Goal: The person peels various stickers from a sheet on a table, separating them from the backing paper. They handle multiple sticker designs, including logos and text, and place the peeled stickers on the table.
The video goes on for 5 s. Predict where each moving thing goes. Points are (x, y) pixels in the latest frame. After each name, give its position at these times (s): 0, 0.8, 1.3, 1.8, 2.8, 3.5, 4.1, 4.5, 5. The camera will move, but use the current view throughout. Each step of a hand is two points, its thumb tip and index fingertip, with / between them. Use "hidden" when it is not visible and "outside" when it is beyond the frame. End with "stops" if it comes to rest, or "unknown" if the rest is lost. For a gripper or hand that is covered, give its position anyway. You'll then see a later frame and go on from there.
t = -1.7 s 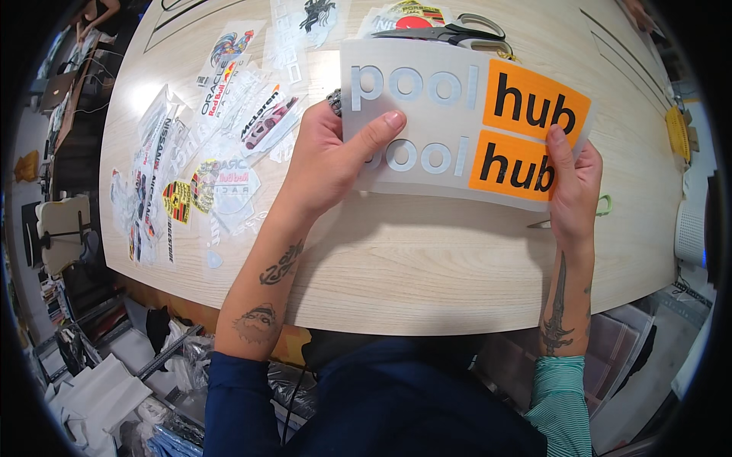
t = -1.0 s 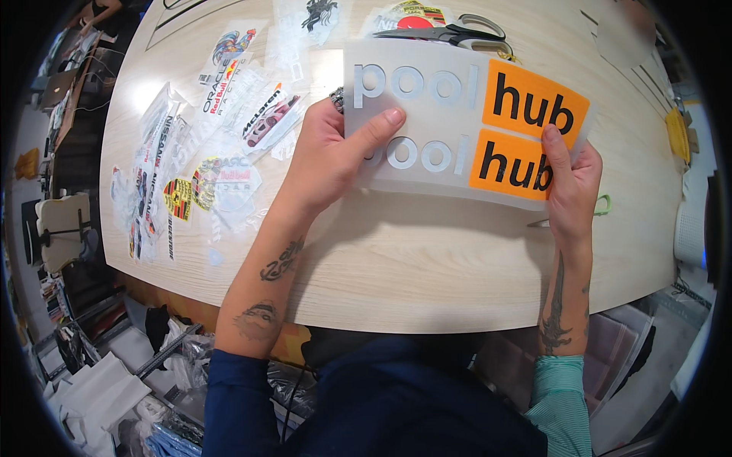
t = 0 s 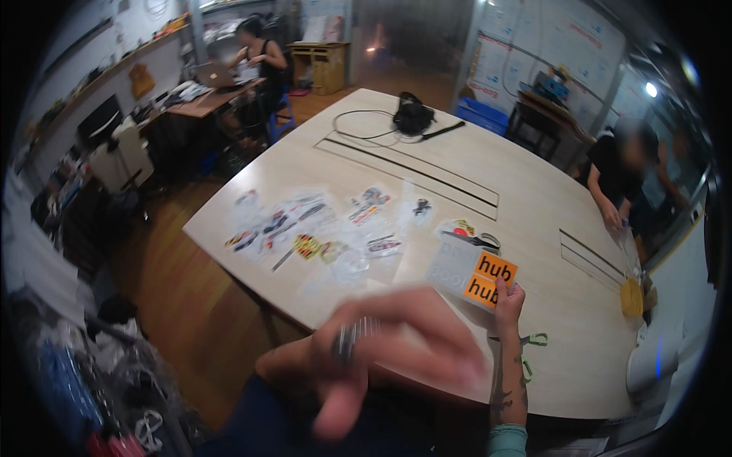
orange and white 'pool hub' sticker sheet: (472, 272) (475, 293) (452, 309) (449, 331) (448, 278) (397, 366) (413, 372) (452, 266) (434, 275)
right hand: (497, 274)/(492, 282) (498, 322)/(489, 315) (462, 314)/(447, 311) (459, 302)/(458, 307) (461, 285)/(458, 281) (406, 401)/(404, 398) (429, 398)/(420, 402) (478, 295)/(471, 301) (456, 301)/(451, 307)

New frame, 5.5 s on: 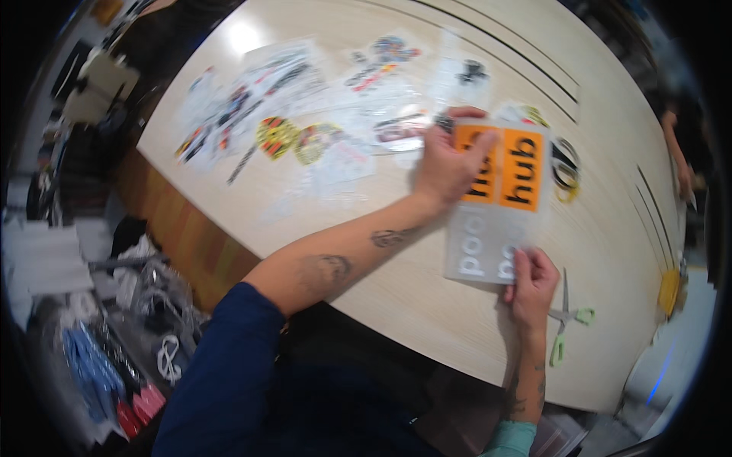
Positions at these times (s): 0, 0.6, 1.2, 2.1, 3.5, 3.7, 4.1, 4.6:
orange and white 'pool hub' sticker sheet: (498, 203) (504, 205) (523, 196) (517, 194) (525, 246) (529, 244) (531, 242) (534, 239)
left hand: (494, 134)/(484, 118) (495, 130)/(490, 130) (517, 180)/(517, 163) (514, 197)/(519, 182) (522, 255)/(516, 236) (521, 267)/(514, 236) (519, 270)/(516, 238) (521, 269)/(508, 241)
right hand: (519, 252)/(512, 262) (536, 251)/(528, 263) (537, 244)/(526, 251) (531, 244)/(520, 241) (557, 245)/(547, 236) (565, 242)/(554, 234) stops

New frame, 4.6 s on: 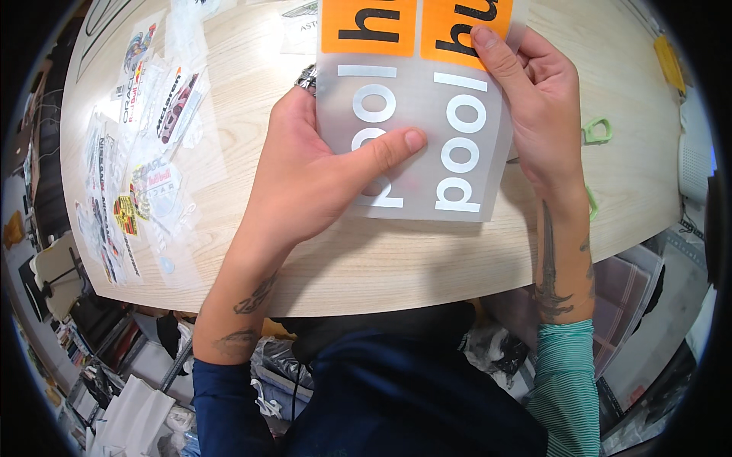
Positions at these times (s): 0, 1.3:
orange and white 'pool hub' sticker sheet: (416, 71) (389, 252)
green-handled scissors: (586, 144) (574, 205)
left hand: (421, 134)/(383, 103) (410, 296)/(381, 256)
right hand: (480, 35)/(460, 32) (580, 241)/(593, 219)

